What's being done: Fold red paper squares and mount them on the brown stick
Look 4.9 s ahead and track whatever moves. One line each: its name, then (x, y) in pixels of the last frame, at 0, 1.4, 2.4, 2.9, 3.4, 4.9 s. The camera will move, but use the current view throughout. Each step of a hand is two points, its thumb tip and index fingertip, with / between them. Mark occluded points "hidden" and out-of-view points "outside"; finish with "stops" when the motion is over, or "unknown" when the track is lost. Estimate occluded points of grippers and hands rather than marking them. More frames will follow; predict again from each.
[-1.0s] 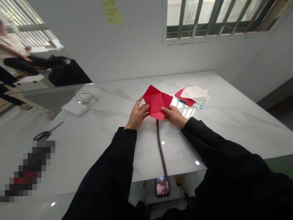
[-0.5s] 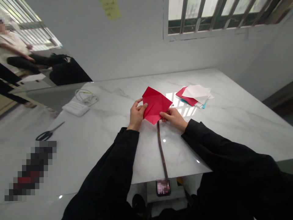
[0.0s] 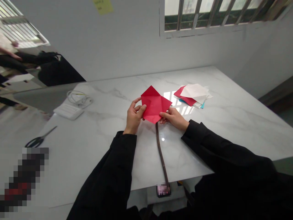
red paper square: (155, 105) (153, 108) (155, 112) (155, 115) (157, 118) (164, 106)
left hand: (148, 105)/(143, 98) (147, 109)/(147, 110) (152, 111)/(153, 110) (154, 115)/(155, 110) (156, 119)/(156, 111) (159, 118)/(156, 117)
right hand: (158, 114)/(159, 114) (166, 106)/(160, 112) (159, 110)/(157, 110) (158, 114)/(155, 111) (157, 116)/(156, 114) (163, 107)/(164, 105)

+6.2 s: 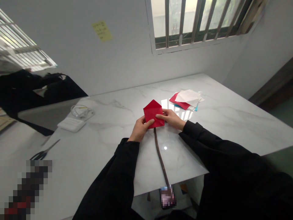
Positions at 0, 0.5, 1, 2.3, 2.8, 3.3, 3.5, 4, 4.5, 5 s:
red paper square: (154, 115) (147, 113) (147, 112) (152, 110) (152, 112) (153, 112) (153, 112) (154, 121) (156, 122) (156, 119)
left hand: (155, 119)/(154, 116) (150, 117)/(149, 114) (151, 116)/(149, 114) (148, 117)/(146, 116) (151, 118)/(148, 119) (153, 117)/(152, 119) (151, 116)/(150, 115) (153, 121)/(152, 120) (155, 120)/(154, 119) (153, 118)/(152, 118)
right hand: (155, 116)/(154, 114) (154, 121)/(153, 117) (153, 121)/(154, 119) (154, 117)/(156, 119) (153, 119)/(156, 121) (153, 121)/(155, 122) (155, 116)/(155, 119) stops

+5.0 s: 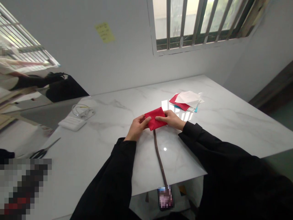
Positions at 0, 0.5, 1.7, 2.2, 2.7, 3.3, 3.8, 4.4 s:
red paper square: (156, 119) (155, 118) (153, 119) (146, 115) stops
left hand: (152, 117)/(152, 117) (153, 120)/(152, 118) (155, 120)/(153, 120) (147, 116)/(145, 117) stops
right hand: (154, 118)/(155, 118) (155, 116)/(157, 120) (154, 120)/(153, 120) (167, 103)/(166, 106) (165, 108)/(164, 108) (168, 106)/(166, 107) (170, 110)/(167, 111) (167, 107)/(168, 109)

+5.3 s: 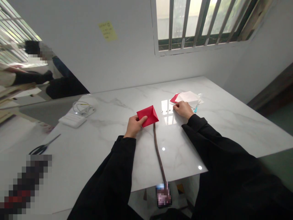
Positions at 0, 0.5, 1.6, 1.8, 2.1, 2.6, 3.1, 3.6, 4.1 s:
small metal pin: hidden hidden (163, 113) (161, 112) (161, 112) (158, 115) (155, 118) (157, 115) (158, 112)
right hand: (175, 107)/(174, 109) (175, 110)/(173, 109) (165, 113)/(164, 114) (163, 113)/(162, 113) (161, 110)/(164, 111) (156, 112)/(158, 114) (154, 117)/(155, 119) (156, 113)/(157, 114) (158, 113)/(158, 113)

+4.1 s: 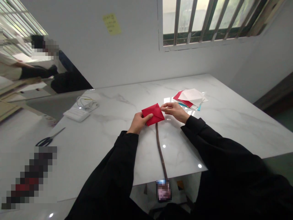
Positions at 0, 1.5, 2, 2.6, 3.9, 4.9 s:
small metal pin: (161, 108) (156, 114) (156, 114) (155, 111) hidden hidden
right hand: (161, 110)/(161, 110) (156, 114)/(156, 115) (155, 114)/(156, 115) (155, 112)/(156, 111) stops

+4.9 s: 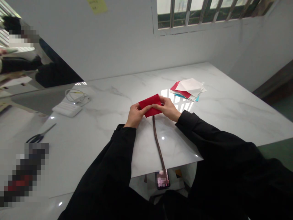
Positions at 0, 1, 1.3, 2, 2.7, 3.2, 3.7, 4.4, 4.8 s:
red paper square: (151, 106) (151, 107) (151, 106) (152, 107) (156, 105) (161, 98) (160, 100) (158, 109) (157, 110)
brown stick: (157, 144) (157, 144) (157, 144) (157, 144) (157, 144) (157, 144) (139, 141) (144, 146) (148, 148)
right hand: (150, 105)/(151, 101) (150, 105)/(151, 102) (150, 105)/(152, 101) (151, 105)/(151, 102) (156, 102)/(156, 101) (161, 95)/(162, 96) (160, 99)/(158, 100) (159, 108)/(159, 108) (158, 109)/(156, 108)

